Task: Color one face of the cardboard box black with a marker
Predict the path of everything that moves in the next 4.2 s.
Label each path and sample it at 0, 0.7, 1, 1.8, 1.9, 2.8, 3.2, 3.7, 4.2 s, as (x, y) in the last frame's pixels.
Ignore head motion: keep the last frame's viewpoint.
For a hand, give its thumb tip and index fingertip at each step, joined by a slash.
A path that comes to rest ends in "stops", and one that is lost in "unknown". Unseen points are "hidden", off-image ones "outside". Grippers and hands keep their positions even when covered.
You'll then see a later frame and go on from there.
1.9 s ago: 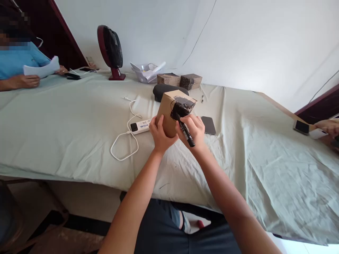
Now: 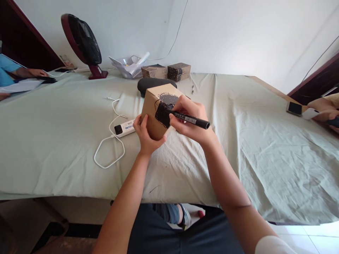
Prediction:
black marker: (190, 119) (207, 102) (203, 109) (206, 105) (210, 102) (189, 111) (185, 124) (196, 108) (167, 113)
small black marker cap: (182, 130) (182, 130) (182, 130) (182, 130) (182, 130) (182, 130) (182, 130) (193, 119) (161, 128)
left hand: (166, 136)/(147, 115) (168, 137)/(147, 116) (167, 136)/(146, 115) (162, 132)/(142, 114) (158, 130)/(140, 114) (158, 131)/(140, 112) (155, 132)/(140, 112) (157, 134)/(136, 121) (162, 137)/(151, 129)
right hand: (173, 115)/(179, 116) (185, 101)/(197, 105) (178, 112)/(189, 111) (186, 99)/(190, 100) (193, 95)/(194, 94) (188, 122)/(185, 121) (181, 138)/(184, 132) (189, 120)/(190, 121) (158, 133)/(159, 133)

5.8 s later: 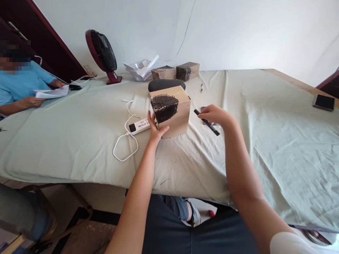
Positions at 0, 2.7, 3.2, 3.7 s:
cardboard box with black-colored corner: (171, 111) (185, 98) (185, 98) hidden
dark smartphone: (208, 115) (165, 120) (168, 109) (178, 101)
right hand: (199, 118)/(202, 122) (162, 106)/(140, 122) (166, 115)/(150, 114) (183, 94)/(168, 107)

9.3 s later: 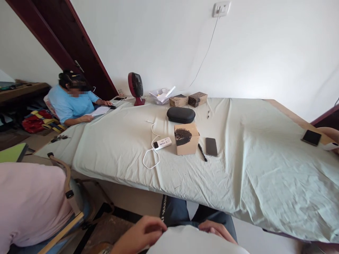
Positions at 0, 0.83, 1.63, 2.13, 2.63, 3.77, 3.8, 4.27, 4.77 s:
cardboard box with black-colored corner: (186, 138) (186, 138) (187, 159) (185, 145) (182, 144) (180, 153) (180, 153) (186, 145) (185, 149)
left hand: (158, 240)/(163, 237) (182, 146)/(184, 127) (177, 175)/(175, 167) (178, 158)/(175, 153) (175, 157)/(172, 151) (177, 164)/(171, 150) (177, 164)/(171, 150) (177, 162)/(174, 151) (183, 164)/(175, 149)
right hand: (211, 227)/(201, 226) (202, 187)/(201, 181) (202, 185)/(210, 158) (203, 165)/(200, 144) (195, 162)/(204, 143) (205, 167)/(198, 148) (206, 163)/(195, 149) (199, 164)/(198, 147) (203, 162)/(198, 147)

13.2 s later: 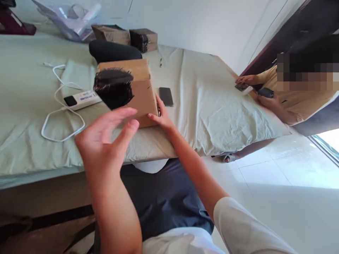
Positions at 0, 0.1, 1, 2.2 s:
cardboard box with black-colored corner: (127, 92) (127, 91) (136, 97) (128, 95)
left hand: (136, 120)/(130, 113) (123, 109)/(107, 96) unknown
right hand: (148, 115)/(154, 92) (147, 119)/(152, 92) (160, 114)/(171, 85) (154, 118)/(161, 90)

